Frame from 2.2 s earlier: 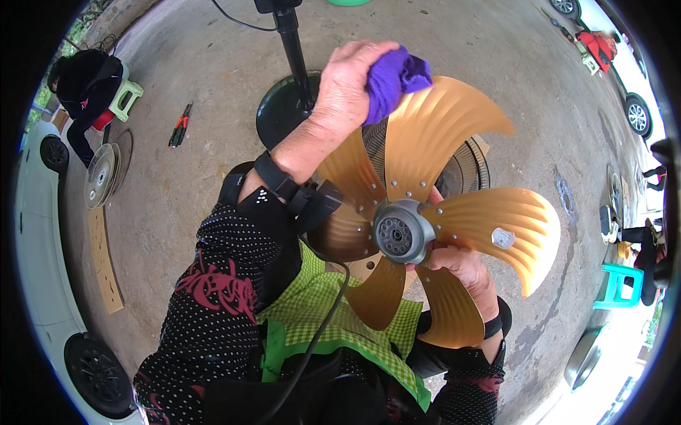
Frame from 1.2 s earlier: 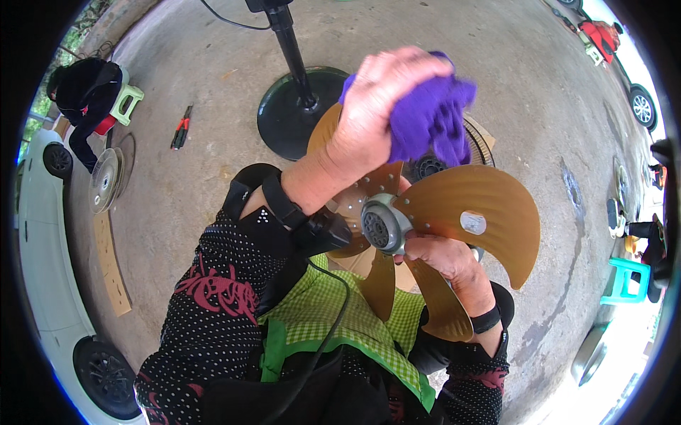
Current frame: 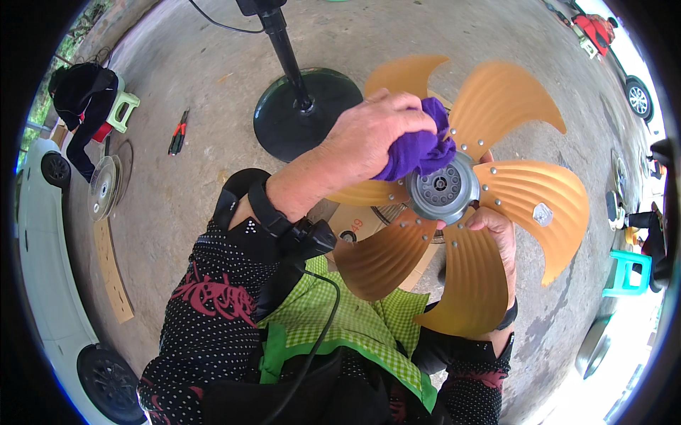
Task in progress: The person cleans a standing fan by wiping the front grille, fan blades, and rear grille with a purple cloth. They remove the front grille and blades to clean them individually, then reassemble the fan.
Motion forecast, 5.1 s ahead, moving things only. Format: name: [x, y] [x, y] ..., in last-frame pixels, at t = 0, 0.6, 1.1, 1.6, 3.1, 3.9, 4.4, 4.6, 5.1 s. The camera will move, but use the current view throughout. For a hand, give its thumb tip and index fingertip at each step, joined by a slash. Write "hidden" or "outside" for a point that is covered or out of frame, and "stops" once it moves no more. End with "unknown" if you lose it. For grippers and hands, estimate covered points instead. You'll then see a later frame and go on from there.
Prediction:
purple cloth: [420, 147] [455, 163] [476, 187] [447, 167] [381, 123] [321, 106] [317, 117] [328, 111] [332, 114]
orange fan blade assembly: [442, 185] [454, 221] [443, 192] [464, 185] [578, 176] [524, 167] [456, 167] [449, 170] [441, 180]
left hand: [410, 145]/[431, 128] [451, 180]/[471, 112] [468, 206]/[505, 204] [444, 182]/[474, 153] [375, 106]/[398, 94] [328, 96]/[336, 62] [312, 115]/[330, 75] [324, 116]/[340, 75] [323, 120]/[340, 77]
right hand: [476, 224]/[478, 150] [430, 205]/[433, 172] [428, 201]/[449, 161] [475, 211]/[486, 156] [578, 217]/[573, 203] [537, 176]/[529, 157] [469, 187]/[458, 170] [455, 190]/[449, 174] [445, 201]/[436, 197]

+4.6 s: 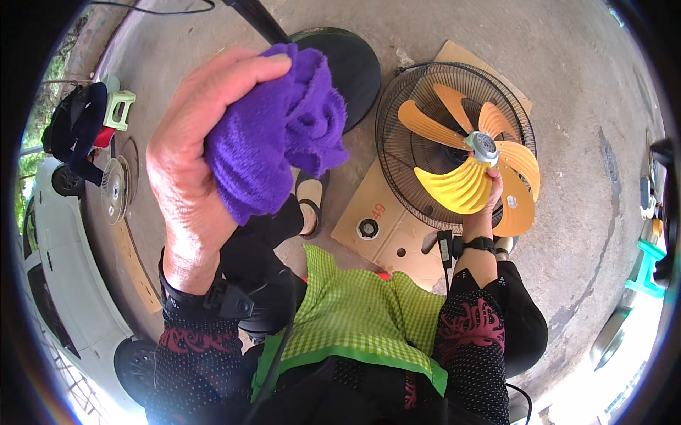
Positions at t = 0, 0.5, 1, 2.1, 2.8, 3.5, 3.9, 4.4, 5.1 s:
purple cloth: [277, 127] [288, 126] [286, 130] [321, 134] [313, 142] [358, 219] [383, 202] [359, 193] [390, 86]
orange fan blade assembly: [481, 149] [471, 154] [473, 146] [473, 146] [473, 146] [474, 125] [524, 98] [571, 129] [575, 149]
black wire fan grille: [455, 146] [455, 146] [455, 146] [458, 147] [459, 148] [471, 148] [500, 132] [544, 148] [557, 158]
black grille rim ring: hidden hidden hidden hidden hidden hidden [446, 134] [437, 137] [429, 40]
left hand: [277, 131]/[283, 62] [280, 135]/[289, 64] [280, 128]/[293, 61] [296, 131]/[319, 73] [301, 137]/[323, 92] [367, 201]/[370, 196] [388, 192]/[399, 175] [390, 197]/[389, 194] [389, 65]/[391, 62]
right hand: [488, 170]/[480, 148] [475, 176]/[465, 171] [478, 174]/[480, 167] [469, 220]/[469, 219] [461, 223]/[462, 214] [478, 231]/[481, 214] [507, 233]/[513, 211] [536, 245]/[544, 217] [536, 246]/[542, 224]

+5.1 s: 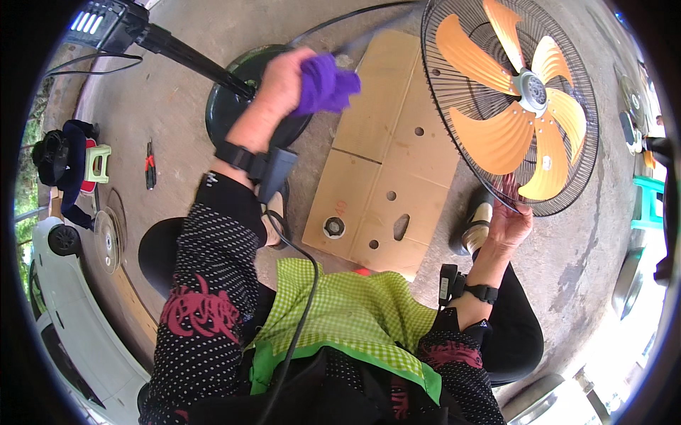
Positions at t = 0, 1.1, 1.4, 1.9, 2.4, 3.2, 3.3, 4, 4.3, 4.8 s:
purple cloth: [325, 85] [210, 116] [212, 119] [295, 141] [394, 228] [302, 93] [293, 66] [376, 89] [367, 126] [353, 62]
orange fan blade assembly: [530, 92] [442, 108] [429, 110] stops
black wire fan grille: [511, 106] [426, 118] [418, 121] stops
black grille rim ring: [356, 32] outside outside outside [430, 81] [490, 98] [515, 109] [486, 111] [480, 110] [512, 121]
left hand: [317, 65]/[320, 62] [203, 101]/[186, 64] [186, 104]/[179, 73] [290, 118]/[298, 80] [404, 198]/[400, 179] [265, 51]/[285, 36] [246, 43]/[264, 29] [374, 53]/[411, 46] [369, 87]/[395, 67] [180, 37]/[195, 22]
right hand: [520, 208]/[521, 184] [428, 197]/[430, 182] [414, 197]/[416, 185] [430, 178]/[425, 182] [595, 136]/[560, 165] [620, 147]/[600, 164] [607, 138]/[581, 157] [457, 136]/[471, 138] [465, 139]/[465, 121] [567, 132]/[568, 134]

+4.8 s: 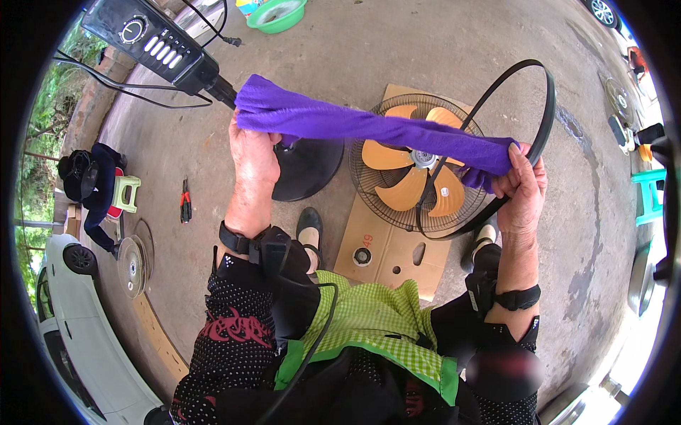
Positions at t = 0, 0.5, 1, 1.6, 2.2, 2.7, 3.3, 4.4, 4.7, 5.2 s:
purple cloth: [372, 127] [378, 150] [388, 165] [411, 170] [410, 173] [409, 179] [381, 181] [357, 161] [370, 152] [411, 239]
black grille rim ring: [486, 151] [451, 148] [432, 151] [456, 151] [457, 153] [456, 155] [450, 151] [441, 145] [458, 147] [459, 158]
left hand: [254, 98]/[263, 88] [370, 139]/[376, 104] [389, 155]/[386, 117] [390, 150]/[391, 155] [359, 135]/[375, 140] [376, 141]/[381, 137] [354, 144]/[357, 146] [294, 101]/[304, 101] [318, 116]/[332, 124] [393, 267]/[422, 254]
right hand: [511, 148]/[513, 148] [424, 185]/[433, 155] [406, 183]/[406, 175] [449, 156]/[436, 154] [442, 156]/[442, 148] [445, 158]/[450, 149] [443, 160]/[440, 156] [431, 161]/[431, 155] [465, 146]/[462, 137] [455, 157]/[450, 148]

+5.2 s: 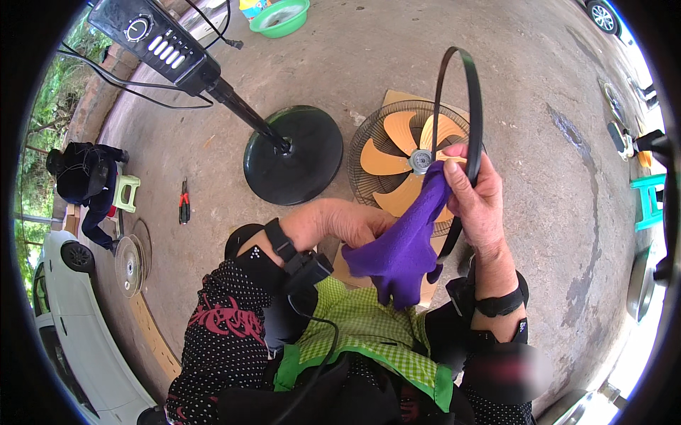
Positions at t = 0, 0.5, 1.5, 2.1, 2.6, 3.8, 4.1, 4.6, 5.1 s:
purple cloth: [406, 242] [388, 183] [299, 109] [350, 163] [359, 161] [392, 184] [352, 136] [282, 114] [393, 191]
black grille rim ring: [455, 161] [430, 151] [371, 155] [370, 136] [376, 154] [381, 149] [377, 162] [343, 153] [391, 145]
left hand: [388, 270]/[418, 258] [410, 200]/[415, 160] [253, 70]/[281, 73] [323, 132]/[358, 135] [311, 108]/[339, 112] [374, 139]/[397, 154] [319, 97]/[346, 105] [233, 74]/[255, 70] [380, 152]/[399, 163]
right hand: [451, 160]/[447, 152] [429, 184]/[416, 196] [397, 249]/[410, 243] [391, 254]/[391, 226] [363, 245]/[387, 239] [375, 244]/[376, 241] [375, 241]/[385, 243] [392, 257]/[402, 257] [380, 251]/[375, 233]

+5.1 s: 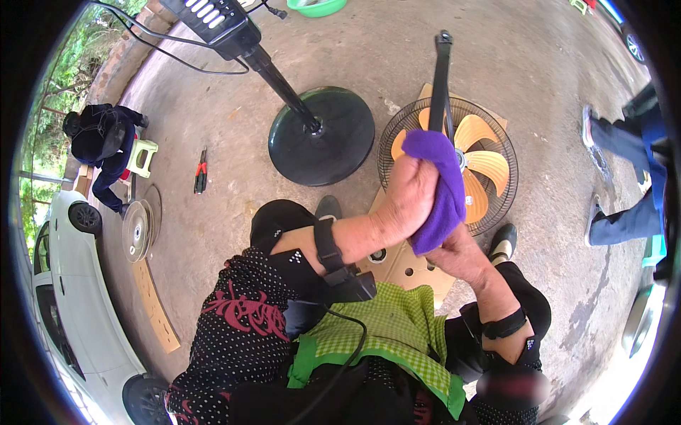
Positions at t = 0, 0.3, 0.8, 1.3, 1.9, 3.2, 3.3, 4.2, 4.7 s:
purple cloth: [438, 186] [431, 165] [357, 96] [374, 126] [401, 154] [443, 201] [440, 196] [461, 176] [397, 121]
black grille rim ring: [441, 138] [456, 151] [426, 141] [432, 140] [445, 130] [494, 175] [495, 178] [456, 136] [412, 145]
left hand: [433, 144]/[448, 159] [420, 113]/[441, 134] [325, 44]/[342, 53] [340, 64]/[363, 77] [374, 107]/[406, 123] [454, 185]/[458, 185] [454, 173]/[459, 178] [463, 155]/[473, 163] [372, 65]/[379, 68]
right hand: [412, 247]/[409, 228] [405, 238]/[412, 224] [407, 245]/[423, 242] [409, 243]/[423, 239] [428, 224]/[435, 219] [571, 174]/[547, 160] [572, 175]/[549, 160] [468, 191]/[447, 203] [444, 221]/[441, 238]

